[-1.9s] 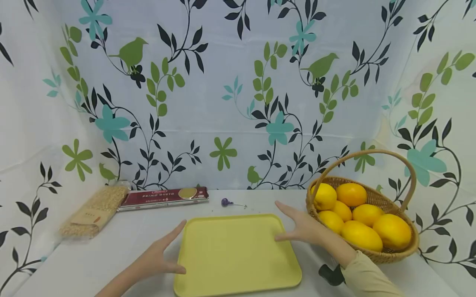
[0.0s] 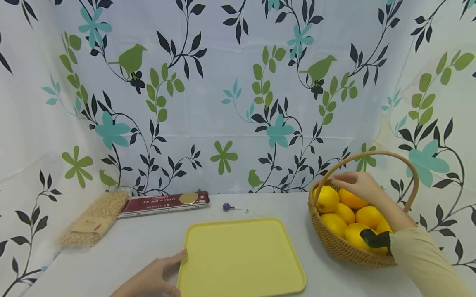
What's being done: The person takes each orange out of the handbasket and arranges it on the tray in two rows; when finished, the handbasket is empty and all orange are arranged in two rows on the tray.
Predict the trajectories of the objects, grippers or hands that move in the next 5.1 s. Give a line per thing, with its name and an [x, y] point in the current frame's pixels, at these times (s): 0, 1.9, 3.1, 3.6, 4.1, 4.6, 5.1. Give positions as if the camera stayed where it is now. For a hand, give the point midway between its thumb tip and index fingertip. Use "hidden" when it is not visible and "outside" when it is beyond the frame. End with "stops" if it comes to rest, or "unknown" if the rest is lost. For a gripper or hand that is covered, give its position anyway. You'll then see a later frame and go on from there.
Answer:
orange: [326, 199] hidden [333, 194] [339, 195] [344, 197] [346, 201] [333, 200]

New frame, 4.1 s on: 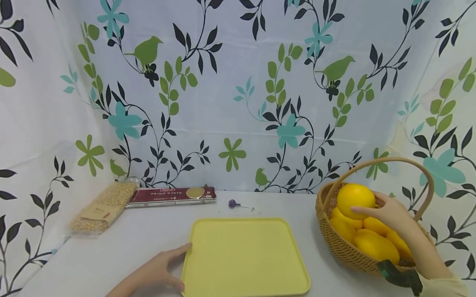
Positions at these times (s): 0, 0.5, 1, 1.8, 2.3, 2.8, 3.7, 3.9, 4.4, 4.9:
orange: [356, 201] [357, 207] [344, 205] [284, 203] [256, 206] [238, 210] [215, 213] [212, 212] [206, 217] [206, 220]
right hand: [356, 198] [358, 202] [345, 200] [281, 201] [255, 202] [235, 205] [211, 209] [209, 208] [204, 212] [203, 215]

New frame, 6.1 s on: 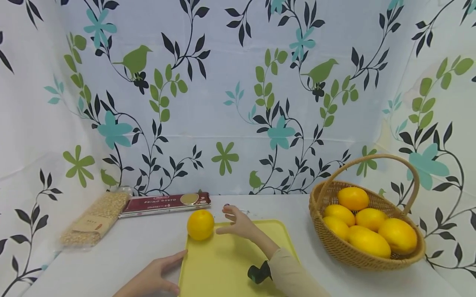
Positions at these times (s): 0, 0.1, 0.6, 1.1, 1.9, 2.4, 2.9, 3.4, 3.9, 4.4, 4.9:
orange: [370, 242] [370, 242] [370, 242] [370, 242] [370, 242] [370, 242] [368, 240] [369, 242] [366, 238] [360, 231] [351, 223]
right hand: [217, 218] [220, 217] [253, 210] [284, 206] [337, 207] [348, 224] [353, 235] [356, 235] [356, 229] [354, 222] [351, 217]

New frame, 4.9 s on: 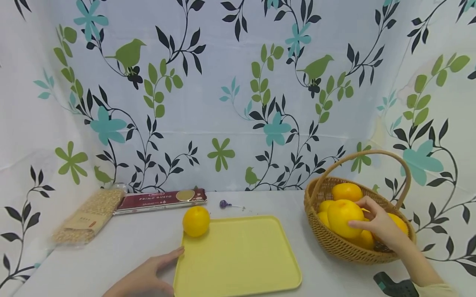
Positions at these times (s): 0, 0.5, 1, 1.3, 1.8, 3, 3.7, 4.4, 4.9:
orange: [346, 219] [336, 216] [308, 218] [295, 215] [272, 201] [240, 201] [229, 213] [225, 216] [224, 219]
right hand: [346, 213] [336, 211] [305, 210] [291, 206] [270, 194] [238, 194] [225, 206] [222, 208] [222, 211]

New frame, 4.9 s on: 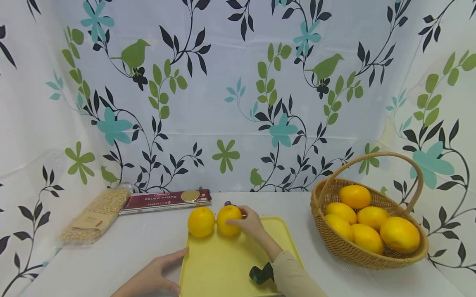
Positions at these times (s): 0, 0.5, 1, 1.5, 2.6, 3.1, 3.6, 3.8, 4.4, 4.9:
right hand: [227, 212] [226, 212] [229, 214] [238, 206] [267, 209] [309, 205] [348, 199] [363, 196] [383, 194] [389, 214]

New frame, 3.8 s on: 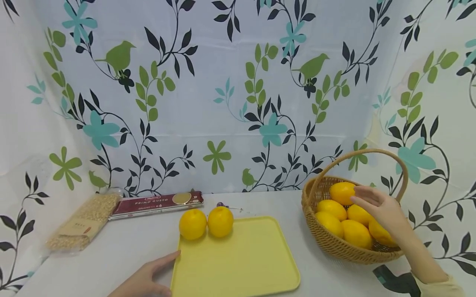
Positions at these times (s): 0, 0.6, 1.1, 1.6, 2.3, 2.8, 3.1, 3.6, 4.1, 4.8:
orange: [385, 231] [385, 231] [385, 231] [388, 230] [386, 229] [380, 221] [379, 216] [367, 208] [349, 202] [292, 210]
right hand: [351, 193] [369, 190] [376, 209] [376, 218] [379, 220] [373, 217] [376, 210] [368, 201] [351, 197] [292, 206]

